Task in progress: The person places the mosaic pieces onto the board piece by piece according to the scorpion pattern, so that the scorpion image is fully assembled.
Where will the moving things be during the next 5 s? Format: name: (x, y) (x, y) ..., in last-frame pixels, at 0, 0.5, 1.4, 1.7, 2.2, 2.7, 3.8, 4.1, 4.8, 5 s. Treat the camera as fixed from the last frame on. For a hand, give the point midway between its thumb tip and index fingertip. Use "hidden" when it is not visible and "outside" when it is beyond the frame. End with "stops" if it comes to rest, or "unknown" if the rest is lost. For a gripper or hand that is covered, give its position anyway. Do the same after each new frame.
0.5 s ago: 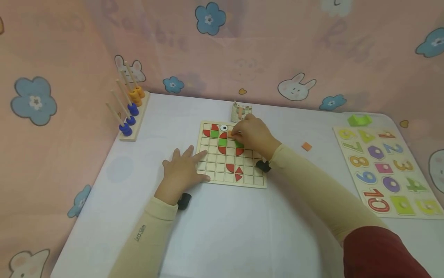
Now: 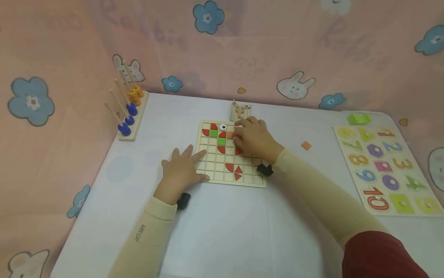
orange square mosaic tile: (306, 145) (294, 145) (272, 145) (235, 142) (230, 141) stops
orange square mosaic tile: (281, 160) (281, 160) (281, 160) hidden hidden hidden (239, 150) (229, 150) stops
right hand: (240, 138) (298, 141) (280, 146) (241, 143) (238, 147) (269, 141) (246, 155) (237, 155) (245, 152) (265, 147)

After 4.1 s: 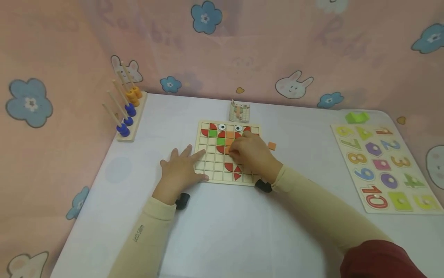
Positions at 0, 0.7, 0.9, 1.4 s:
right hand: (236, 154) (243, 152) (264, 147) (278, 149)

